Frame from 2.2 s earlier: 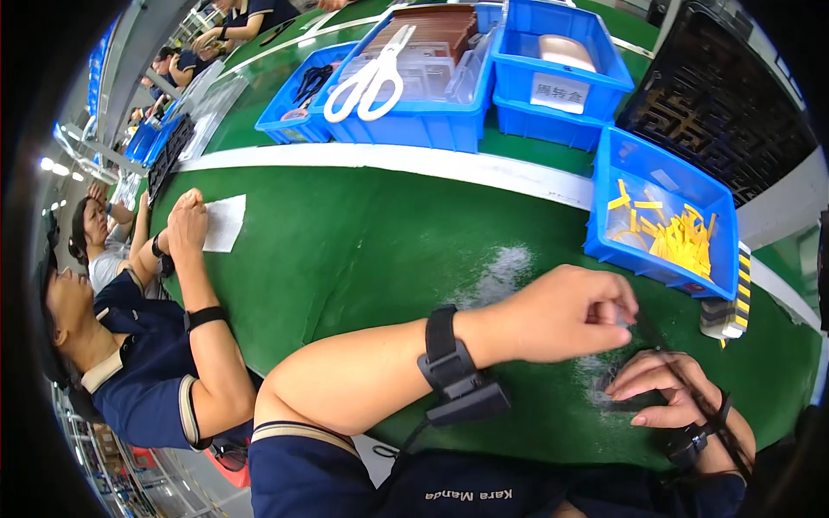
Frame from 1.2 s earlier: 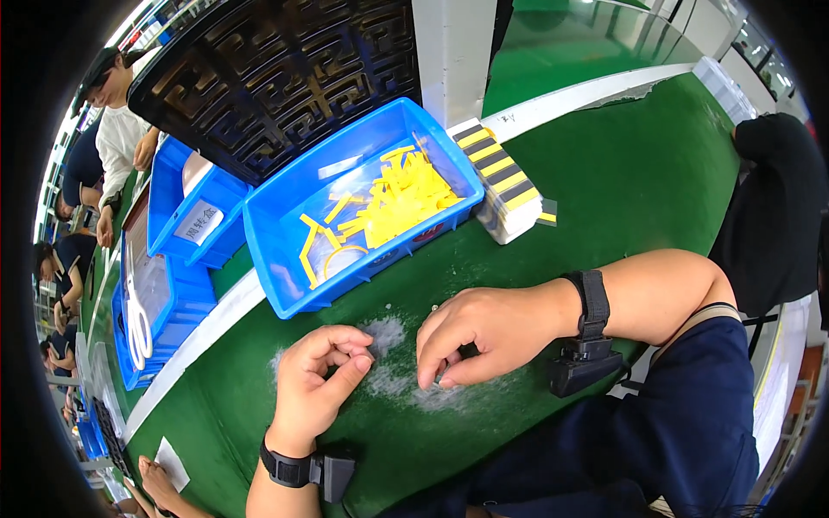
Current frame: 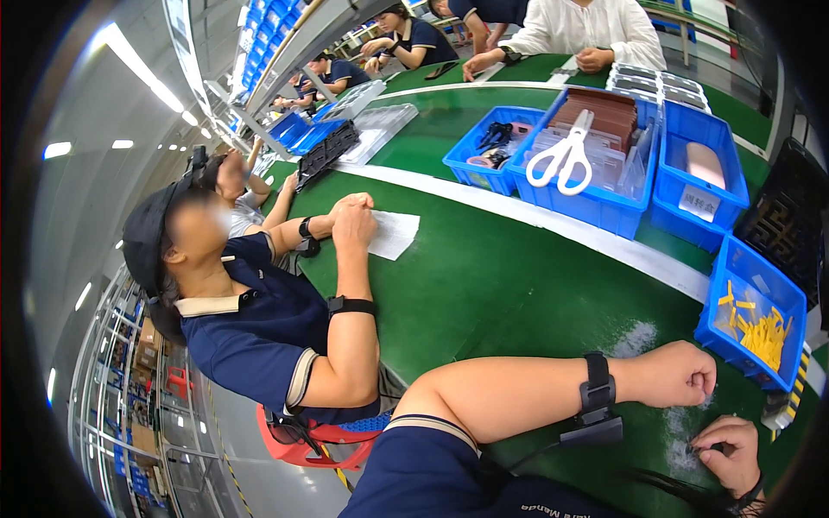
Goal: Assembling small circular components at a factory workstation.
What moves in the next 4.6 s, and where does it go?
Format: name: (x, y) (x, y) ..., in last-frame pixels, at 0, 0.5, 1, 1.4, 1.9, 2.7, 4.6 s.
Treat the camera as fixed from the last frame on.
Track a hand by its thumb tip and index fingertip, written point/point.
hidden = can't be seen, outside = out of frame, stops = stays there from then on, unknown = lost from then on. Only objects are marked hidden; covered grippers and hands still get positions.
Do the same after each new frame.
left hand: (697, 399)/(700, 391) (698, 398)/(701, 391) (699, 398)/(703, 389) (690, 403)/(700, 393) (677, 389)/(685, 380) (688, 383)/(697, 373) (693, 472)/(716, 434)
right hand: (700, 456)/(700, 447) (707, 452)/(704, 442) (704, 451)/(704, 443) (697, 452)/(693, 444) (695, 435)/(689, 423) (784, 388)/(768, 380) (720, 328)/(712, 321)

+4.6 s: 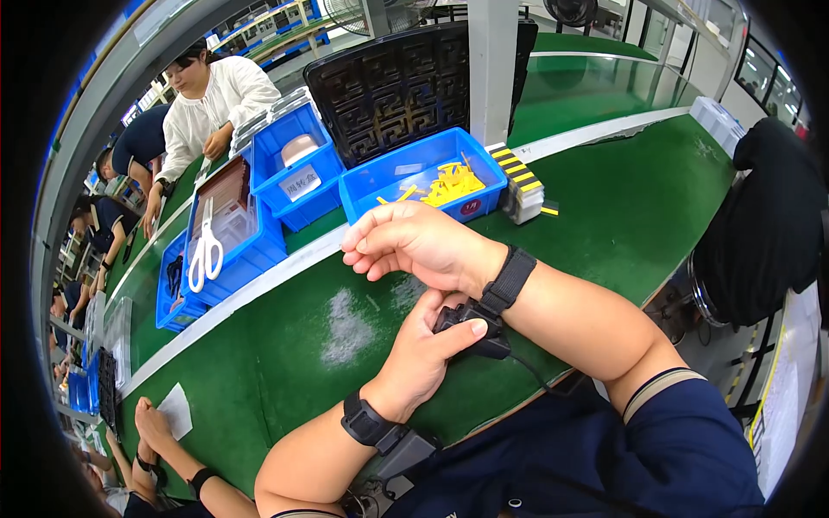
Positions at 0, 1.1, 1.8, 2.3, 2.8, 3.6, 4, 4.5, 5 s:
left hand: (481, 321)/(474, 281) (430, 297)/(426, 288) (427, 300)/(428, 291) (427, 301)/(426, 291) (429, 308)/(428, 296) (453, 295)/(452, 288) (449, 295)/(451, 285) stops
right hand: (361, 238)/(352, 243) (439, 272)/(427, 274) (436, 277)/(428, 278) (429, 274)/(423, 273) (441, 286)/(429, 281) (462, 280)/(451, 275) (456, 282)/(446, 274) stops

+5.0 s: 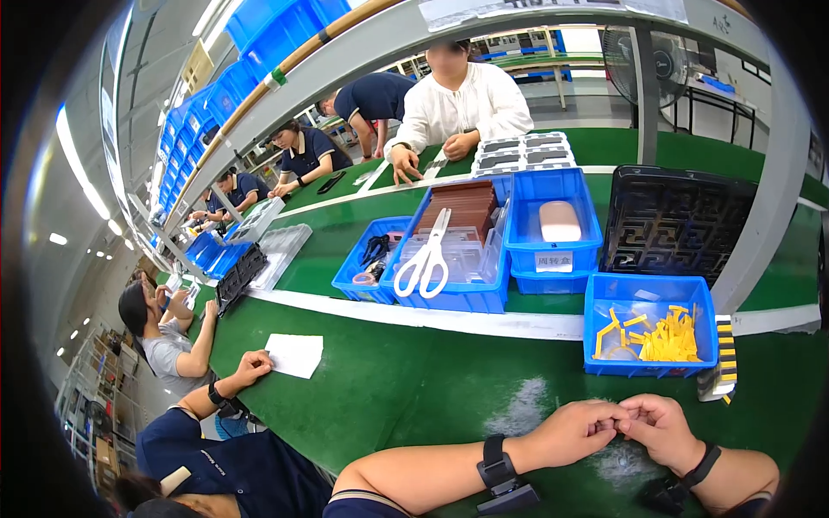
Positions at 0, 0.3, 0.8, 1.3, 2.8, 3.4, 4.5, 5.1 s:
left hand: (611, 433)/(625, 420) (611, 432)/(623, 421) (612, 434)/(623, 426) (611, 432)/(625, 422) (630, 417)/(632, 419) (637, 416)/(640, 415) (632, 417)/(632, 419) (625, 424)/(628, 428)
right hand: (624, 424)/(619, 410) (622, 426)/(619, 411) (625, 426)/(620, 408) (625, 427)/(620, 404) (661, 398)/(654, 373) (671, 386)/(664, 362) (698, 363)/(675, 363) (647, 408)/(644, 386)

